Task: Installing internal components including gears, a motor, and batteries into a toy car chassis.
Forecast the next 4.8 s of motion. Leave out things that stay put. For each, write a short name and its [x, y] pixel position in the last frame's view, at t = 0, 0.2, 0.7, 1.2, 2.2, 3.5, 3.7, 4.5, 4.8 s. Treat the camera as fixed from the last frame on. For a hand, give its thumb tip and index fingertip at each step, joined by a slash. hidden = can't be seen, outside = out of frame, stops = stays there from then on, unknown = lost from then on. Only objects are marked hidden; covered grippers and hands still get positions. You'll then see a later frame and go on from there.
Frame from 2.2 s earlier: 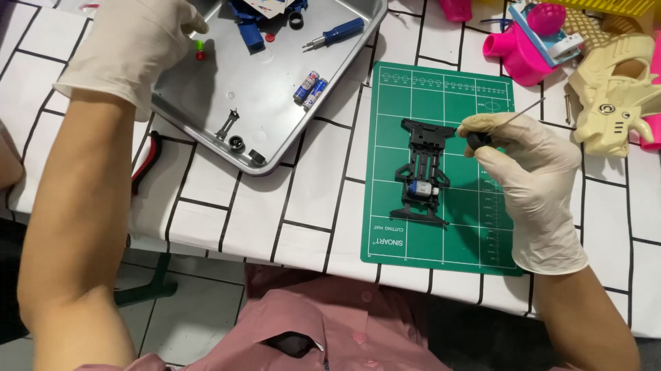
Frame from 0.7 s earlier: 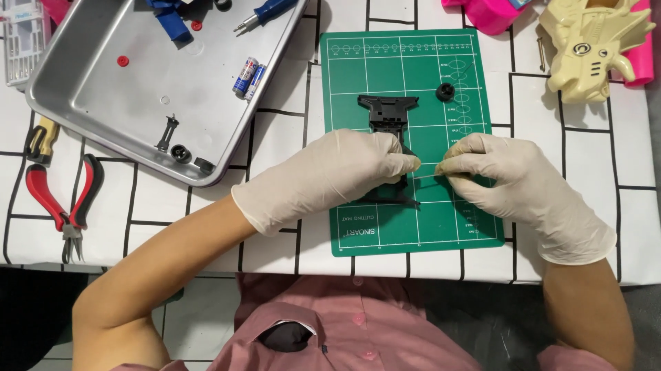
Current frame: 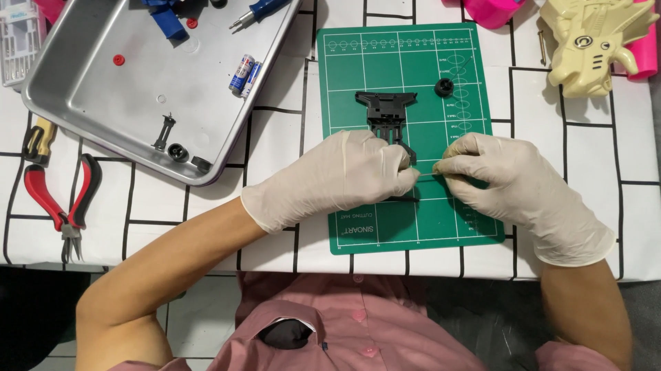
black toy car chassis with motor: [387, 132] [387, 132] [387, 132] [390, 146] stops
left hand: [394, 162]/[388, 176] [397, 163]/[389, 177] [401, 156]/[381, 178] [379, 203]/[393, 148] [374, 189]/[381, 153] [374, 186]/[388, 153] [375, 185]/[390, 151] [373, 173]/[390, 176] [371, 174]/[391, 174]
right hand: [448, 175]/[434, 170] [447, 174]/[434, 171] [443, 176]/[431, 172] [439, 174]/[427, 171] [437, 178]/[424, 174] [416, 180]/[411, 179] [417, 180]/[412, 180] [411, 185]/[410, 180] [411, 184]/[407, 177]

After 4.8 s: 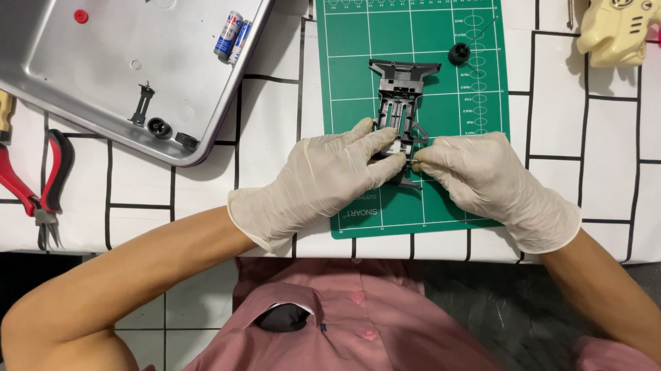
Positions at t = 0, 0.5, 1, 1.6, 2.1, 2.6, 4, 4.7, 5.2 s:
black toy car chassis with motor: [398, 121] [397, 121] [396, 122] [395, 121] [398, 114] [391, 101] [367, 91] [366, 95] [369, 100]
left hand: [376, 153]/[399, 154] [377, 153]/[398, 154] [376, 151]/[398, 152] [386, 176]/[393, 113] [391, 140]/[377, 93] [397, 149]/[395, 99] [386, 144]/[369, 86] [384, 145]/[371, 88] [385, 148]/[371, 96]
right hand: [419, 165]/[416, 157] [418, 165]/[415, 160] [416, 165]/[414, 165] [419, 160]/[414, 160] [416, 158]/[410, 152] [413, 151]/[413, 149] [439, 150]/[434, 130] [428, 146]/[430, 123] [427, 148]/[421, 135]

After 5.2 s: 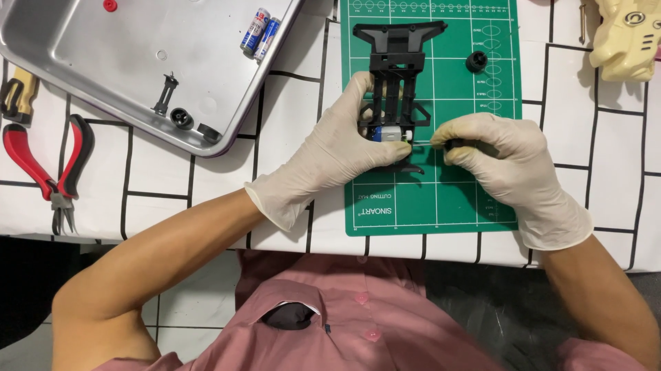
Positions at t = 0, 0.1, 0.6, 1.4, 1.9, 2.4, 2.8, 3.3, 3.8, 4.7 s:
black toy car chassis with motor: [393, 101] [394, 101] [395, 102] [391, 105] [390, 103] [392, 105] [394, 106] [395, 103] [395, 103] [390, 82]
black wheel on metal axle: [454, 145] [454, 147] [446, 150] [435, 143] [434, 145] [433, 147] [423, 151] [425, 149] [428, 149] hidden
left hand: [407, 147]/[395, 97] [408, 148]/[393, 99] [407, 150]/[396, 102] [409, 149]/[397, 107] [409, 152]/[399, 102] [409, 152]/[401, 104] [408, 157]/[401, 106] [410, 151]/[399, 106] [413, 149]/[398, 105] [391, 101]/[398, 71]
right hand: [444, 150]/[440, 138] [442, 151]/[438, 138] [435, 153]/[431, 142] [432, 156]/[438, 130] [426, 160]/[439, 134] [424, 160]/[438, 138] [416, 167]/[431, 142] [422, 161]/[432, 138] [425, 162]/[435, 137] [416, 117]/[399, 61]

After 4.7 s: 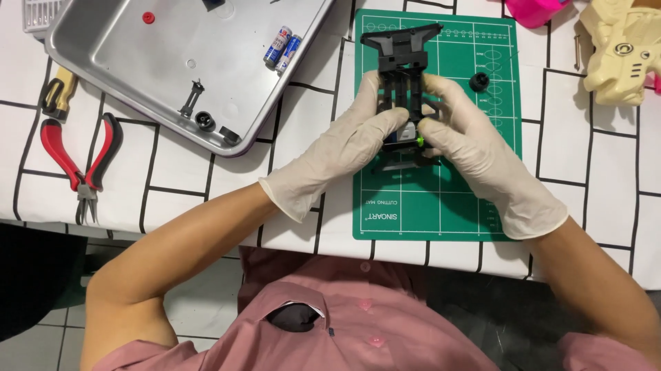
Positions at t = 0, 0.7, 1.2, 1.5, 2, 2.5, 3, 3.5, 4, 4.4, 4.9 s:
black toy car chassis with motor: [401, 93] [462, 90] [464, 89] [461, 91] [470, 85] [467, 85] [458, 92] stops
black wheel: [205, 122] [220, 111] [233, 102] [242, 95] [408, 108] [407, 127] [405, 129] stops
left hand: [401, 109]/[407, 83] [294, 97]/[311, 86] [195, 125]/[208, 124] [229, 95]/[240, 89] [403, 122]/[418, 97] [404, 140]/[415, 116] [405, 145]/[407, 124] stops
right hand: [424, 123]/[408, 76] [449, 123]/[451, 92] [446, 127]/[449, 89] [442, 132]/[445, 89] [454, 120]/[455, 88] [446, 120]/[456, 81] [438, 127]/[449, 74] [437, 128]/[447, 77] [435, 130]/[450, 78] [434, 131]/[456, 76] [433, 130]/[449, 82]

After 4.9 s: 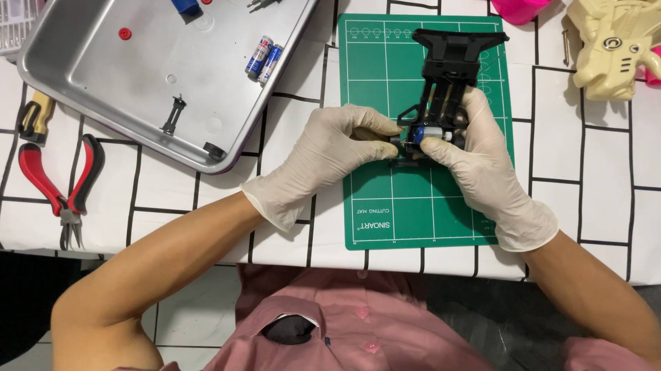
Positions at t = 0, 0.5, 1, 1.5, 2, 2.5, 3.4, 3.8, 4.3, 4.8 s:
black toy car chassis with motor: [443, 100] [440, 102] [440, 102] [439, 102] [453, 95] [445, 99] [441, 94] [437, 92] [441, 91] [409, 117]
small green gear: hidden hidden hidden hidden hidden hidden [437, 146] [434, 141] [421, 150] [409, 157]
black wheel on metal axle: [459, 140] [456, 142] [455, 143] [454, 144] [465, 140] [458, 140] [449, 144] [444, 146] [432, 153] [421, 159]
black wheel: [396, 142] [396, 144] [395, 144] [397, 145] [403, 137] [401, 139] [396, 132] [395, 127] [396, 130] [375, 163]
left hand: [396, 153]/[397, 132] [398, 156]/[398, 134] [399, 158]/[397, 136] [399, 156]/[398, 136] [403, 153]/[408, 118] [400, 153]/[401, 128] [395, 143]/[399, 125] [392, 138]/[397, 120] [395, 141]/[399, 123] [400, 128]/[406, 101]
right hand: [421, 138]/[436, 87] [418, 139]/[432, 92] [418, 139]/[434, 91] [417, 140]/[430, 95] [431, 136]/[443, 95] [424, 136]/[434, 94] [442, 125]/[431, 86] [436, 129]/[425, 94] [419, 138]/[429, 89] [401, 161]/[401, 117]

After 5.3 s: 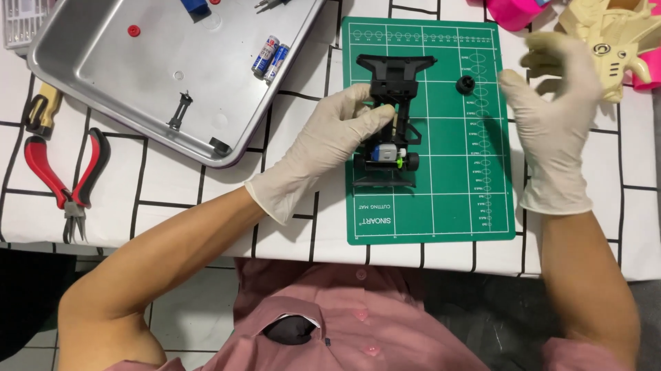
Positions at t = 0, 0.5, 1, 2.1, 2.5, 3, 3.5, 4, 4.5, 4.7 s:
black toy car chassis with motor: [390, 121] [384, 129] [377, 132] [389, 139] [397, 142] [400, 144] [402, 145] stops
small green gear: [400, 162] [397, 170] [377, 175] [389, 181] [398, 184] [402, 183] [405, 184] stops
black wheel on metal axle: [466, 86] [487, 73] [453, 124] [443, 118] [437, 117] [443, 120] [442, 118] stops
black wheel on metal axle: [412, 162] [408, 170] [388, 178] [401, 184] [410, 185] [414, 184] [417, 185] [418, 183] stops
black wheel: [359, 162] [354, 167] [341, 159] [351, 171] [360, 179] [363, 181] [367, 182] stops
left hand: [392, 109]/[396, 99] [382, 96]/[352, 110] [379, 95]/[379, 103] [384, 122]/[391, 113] [392, 126]/[398, 110] [387, 130]/[392, 111] [389, 130]/[386, 99] stops
right hand: [502, 70]/[528, 40] [479, 81]/[478, 51] [452, 129]/[446, 112] [434, 128]/[446, 96] [433, 126]/[444, 99] [439, 129]/[451, 102] [445, 127]/[450, 108] [447, 124]/[451, 108] [448, 125]/[455, 109] [444, 131]/[459, 104]

